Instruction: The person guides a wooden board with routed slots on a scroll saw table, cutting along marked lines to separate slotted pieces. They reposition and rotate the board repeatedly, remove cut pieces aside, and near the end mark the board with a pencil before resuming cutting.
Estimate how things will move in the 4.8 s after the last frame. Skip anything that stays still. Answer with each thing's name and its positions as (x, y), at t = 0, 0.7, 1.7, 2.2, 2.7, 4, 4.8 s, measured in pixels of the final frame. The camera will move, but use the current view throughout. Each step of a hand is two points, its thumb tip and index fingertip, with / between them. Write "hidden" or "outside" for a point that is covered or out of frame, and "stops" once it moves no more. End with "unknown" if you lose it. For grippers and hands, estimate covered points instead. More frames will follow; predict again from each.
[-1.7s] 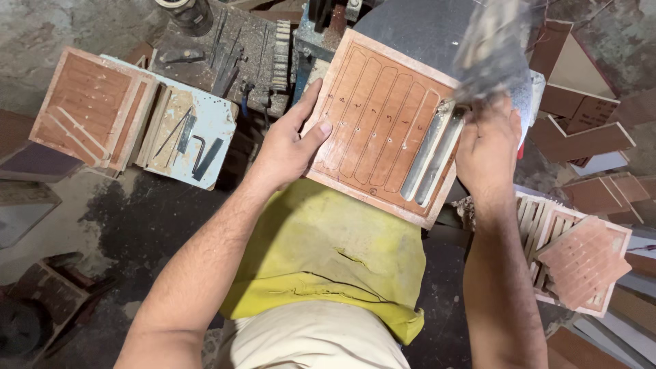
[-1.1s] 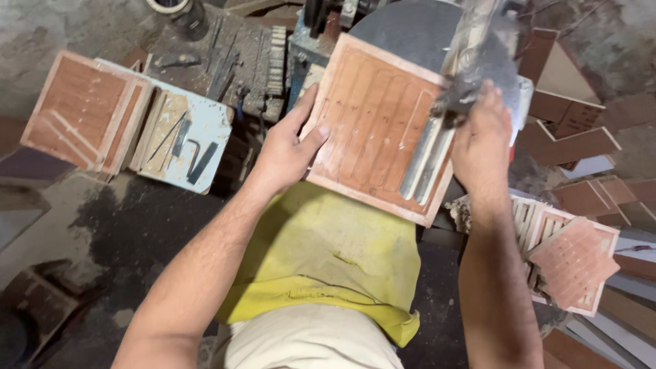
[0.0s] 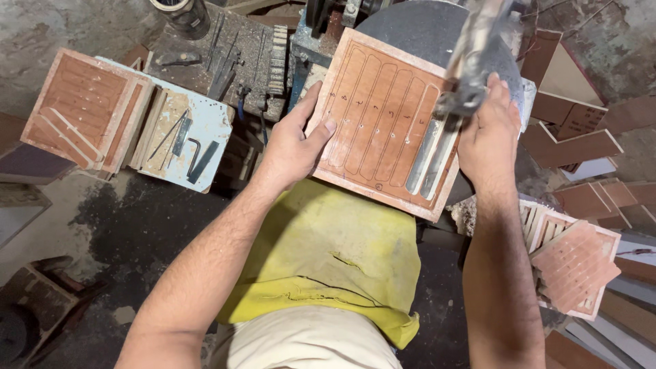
slotted wooden board: (390, 124) (384, 128) (392, 120) (395, 117) (396, 113) (400, 100) (405, 94)
left hand: (332, 123)/(316, 84) (329, 124)/(316, 85) (334, 118)/(319, 77) (334, 114)/(319, 75) (337, 111)/(321, 71) (341, 94)/(325, 57) (368, 170)/(385, 104)
right hand: (478, 110)/(475, 83) (471, 128)/(466, 109) (479, 118)/(490, 79) (487, 112)/(486, 81) (476, 106)/(474, 84) (486, 86)/(489, 59) (468, 94)/(478, 74)

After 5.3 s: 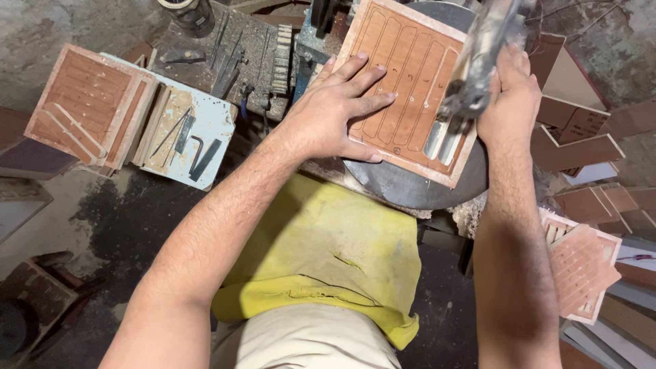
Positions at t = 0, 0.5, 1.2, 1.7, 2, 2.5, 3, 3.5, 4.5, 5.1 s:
slotted wooden board: (412, 90) (414, 86) (417, 81) (419, 77) (420, 76) (422, 73) (424, 68) (420, 62) (403, 65) (383, 76)
left hand: (374, 164)/(390, 97) (375, 158)/(393, 91) (378, 153)/(395, 82) (379, 147)/(397, 75) (380, 144)/(397, 70) (382, 139)/(399, 65) (384, 136)/(400, 61) (378, 135)/(399, 64) (386, 143)/(386, 68) (386, 158)/(370, 93)
right hand: (492, 62)/(496, 38) (499, 67)/(492, 59) (502, 61)/(504, 48) (500, 63)/(496, 63) (510, 46)/(509, 38) (505, 51)/(506, 38) (511, 48)/(507, 45) (446, 145)/(466, 124) (444, 136)/(457, 119) (449, 129)/(448, 110)

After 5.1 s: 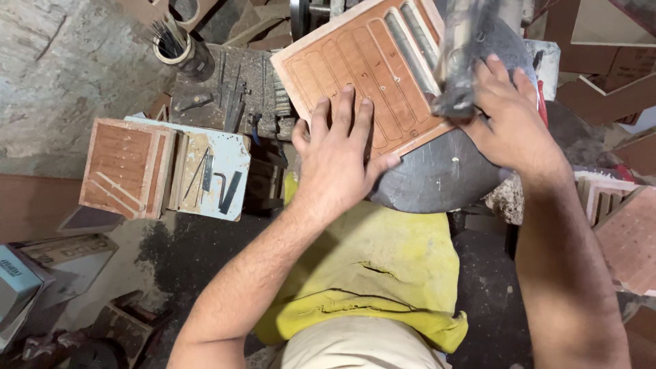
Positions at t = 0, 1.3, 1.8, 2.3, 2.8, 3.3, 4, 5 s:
slotted wooden board: (374, 80) (366, 113) (368, 115) (369, 117) (369, 118) (371, 129) (388, 149) (423, 165)
left hand: (393, 163)/(363, 101) (414, 101)/(432, 58) (414, 102)/(429, 57) (410, 101)/(425, 54) (413, 100)/(420, 53) (403, 104)/(406, 54) (389, 121)/(379, 70) (395, 157)/(363, 109)
right hand: (457, 117)/(452, 97) (465, 103)/(458, 78) (427, 156)/(454, 108) (429, 149)/(446, 110) (433, 147)/(448, 102) (440, 143)/(445, 110) (453, 135)/(455, 100) (465, 109)/(465, 89)

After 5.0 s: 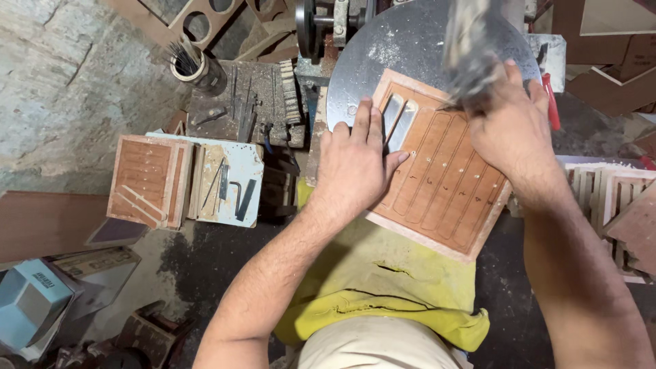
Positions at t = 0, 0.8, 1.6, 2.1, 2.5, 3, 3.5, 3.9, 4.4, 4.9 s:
slotted wooden board: (433, 162) (445, 160) (451, 156) (452, 155) (452, 150) (453, 143) (455, 135) (455, 133) (455, 128) (457, 122)
left hand: (403, 156)/(369, 110) (419, 148)/(412, 88) (421, 140)/(413, 85) (421, 136)/(413, 82) (422, 132)/(413, 78) (424, 127)/(415, 72) (426, 122)/(416, 69) (428, 117)/(420, 63) (430, 112)/(420, 57) (430, 106)/(420, 52)
right hand: (471, 105)/(471, 86) (470, 100)/(465, 60) (510, 176)/(534, 137) (510, 174)/(533, 131) (512, 170)/(537, 133) (514, 164)/(539, 127) (518, 160)/(544, 126) (519, 158)/(546, 123) (518, 151)/(535, 111) (520, 144)/(538, 107)

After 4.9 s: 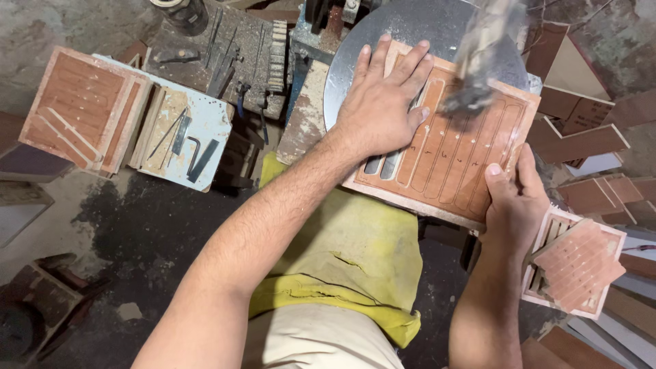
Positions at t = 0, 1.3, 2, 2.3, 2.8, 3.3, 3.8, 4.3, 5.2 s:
slotted wooden board: (443, 133) (447, 120) (446, 120) (448, 118) (447, 121) (443, 128) (440, 135) (438, 134) (436, 142)
left hand: (422, 111)/(427, 54) (426, 100)/(430, 42) (429, 101)/(434, 42) (428, 97)/(436, 39) (429, 100)/(436, 42) (426, 105)/(432, 47) (422, 113)/(428, 55) (421, 112)/(428, 55) (410, 113)/(425, 50)
right hand: (492, 168)/(514, 138) (497, 154)/(516, 124) (495, 163)/(514, 129) (495, 158)/(509, 124) (492, 163)/(506, 127) (522, 165)/(514, 144) (493, 127)/(471, 120) (515, 180)/(487, 165) (486, 203)/(467, 192)

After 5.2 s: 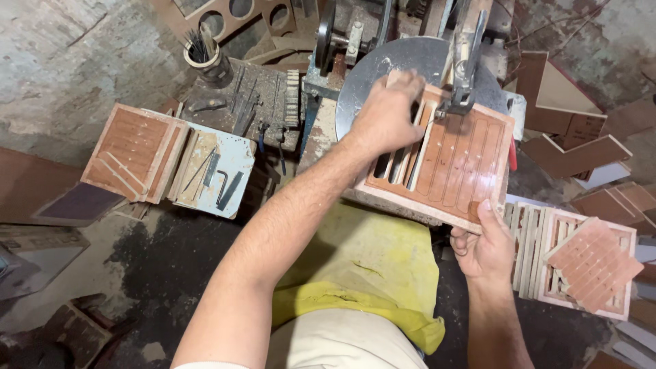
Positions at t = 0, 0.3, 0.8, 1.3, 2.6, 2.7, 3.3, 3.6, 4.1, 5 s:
slotted wooden board: (436, 154) (437, 150) (440, 152) (454, 147) (464, 165) (449, 165) (438, 157) (436, 157) (439, 162) (443, 160)
narrow cut-out wooden strip: hidden hidden hidden (220, 145) (134, 161) (128, 162) stops
left hand: (409, 131)/(416, 79) (367, 88)/(367, 66) (382, 128)/(385, 122) (229, 162)/(227, 161) (224, 149)/(207, 140) (279, 151)/(270, 135) (382, 133)/(388, 100) (382, 137)/(381, 102) (435, 132)/(429, 116) (440, 132)/(429, 129)
right hand: (488, 204)/(470, 196) (496, 205)/(478, 206) (497, 208)/(483, 213) (499, 204)/(487, 205) (492, 219)/(501, 230) (489, 212)/(516, 198) (404, 228)/(413, 168) (451, 195)/(451, 174) (488, 24)/(469, 41) (452, 79)/(480, 77)

